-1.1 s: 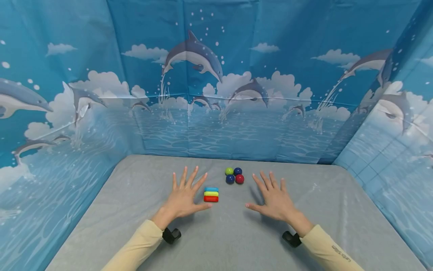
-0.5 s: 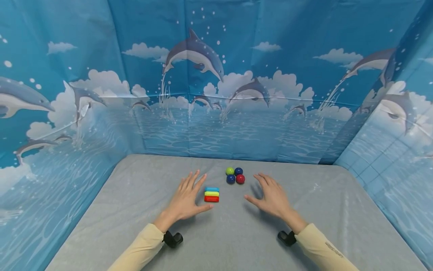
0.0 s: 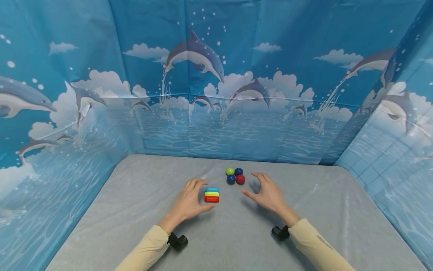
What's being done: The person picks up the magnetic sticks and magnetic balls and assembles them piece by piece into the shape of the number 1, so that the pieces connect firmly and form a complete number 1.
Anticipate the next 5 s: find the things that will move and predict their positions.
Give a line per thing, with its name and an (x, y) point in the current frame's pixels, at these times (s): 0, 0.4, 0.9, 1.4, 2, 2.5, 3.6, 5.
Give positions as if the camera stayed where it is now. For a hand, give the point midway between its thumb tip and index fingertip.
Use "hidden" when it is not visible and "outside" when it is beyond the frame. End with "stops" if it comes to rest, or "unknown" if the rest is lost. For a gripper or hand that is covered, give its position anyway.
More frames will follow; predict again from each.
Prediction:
red magnetic stick: (212, 199) (212, 199) (212, 199) (212, 199) (212, 199) (213, 199) (214, 200) (222, 203)
left hand: (218, 193) (218, 199) (220, 199) (219, 200) (219, 201) (219, 201) (220, 202) (229, 205)

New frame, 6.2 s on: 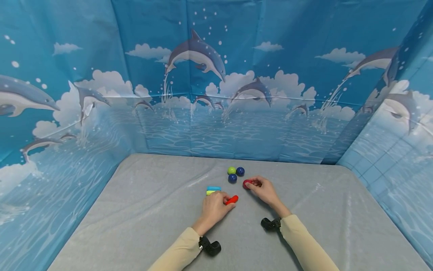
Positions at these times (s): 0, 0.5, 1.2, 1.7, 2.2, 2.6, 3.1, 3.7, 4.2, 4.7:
red magnetic stick: (232, 200) (235, 199) (236, 198) (237, 197) (238, 197) stops
left hand: (239, 202) (242, 201) (243, 199) (244, 199) (245, 198) stops

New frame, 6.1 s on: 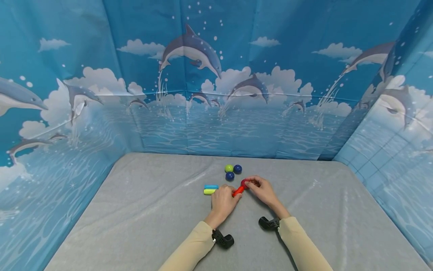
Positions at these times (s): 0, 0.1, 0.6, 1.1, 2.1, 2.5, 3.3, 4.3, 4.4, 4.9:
left hand: (245, 193) (245, 193) (246, 193) (249, 195) (247, 190) (241, 183) (236, 175) stops

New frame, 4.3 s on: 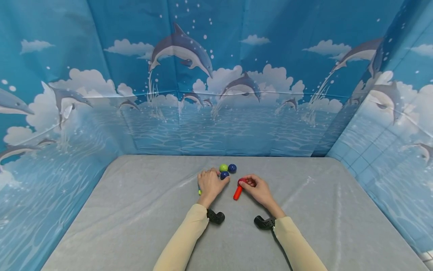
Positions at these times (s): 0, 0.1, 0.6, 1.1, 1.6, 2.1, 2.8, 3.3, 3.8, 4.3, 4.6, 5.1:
dark blue magnetic ball: (225, 175) (225, 175) (224, 175) (224, 175) (226, 178) (226, 179) (227, 182) (226, 186) (227, 190) (227, 193) (227, 197) (228, 199)
left hand: (231, 176) (231, 176) (231, 176) (231, 177) (233, 179) (233, 179) (235, 182) (235, 185) (235, 190) (235, 194) (236, 198) (237, 199)

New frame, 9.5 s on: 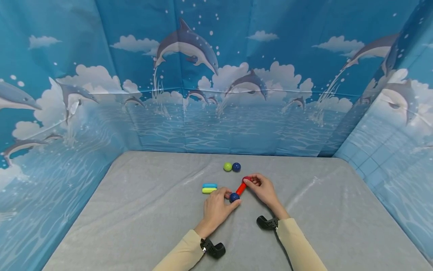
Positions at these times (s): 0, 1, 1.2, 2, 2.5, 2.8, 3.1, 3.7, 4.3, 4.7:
yellow-green magnetic stick: (209, 190) (209, 190) (210, 190) (210, 192) (210, 194) (210, 195) (211, 196) (215, 200) (219, 203) (222, 204)
left hand: (243, 198) (217, 191) (217, 192) (217, 194) (218, 196) (218, 197) (219, 198) (223, 202) (227, 205) (230, 206)

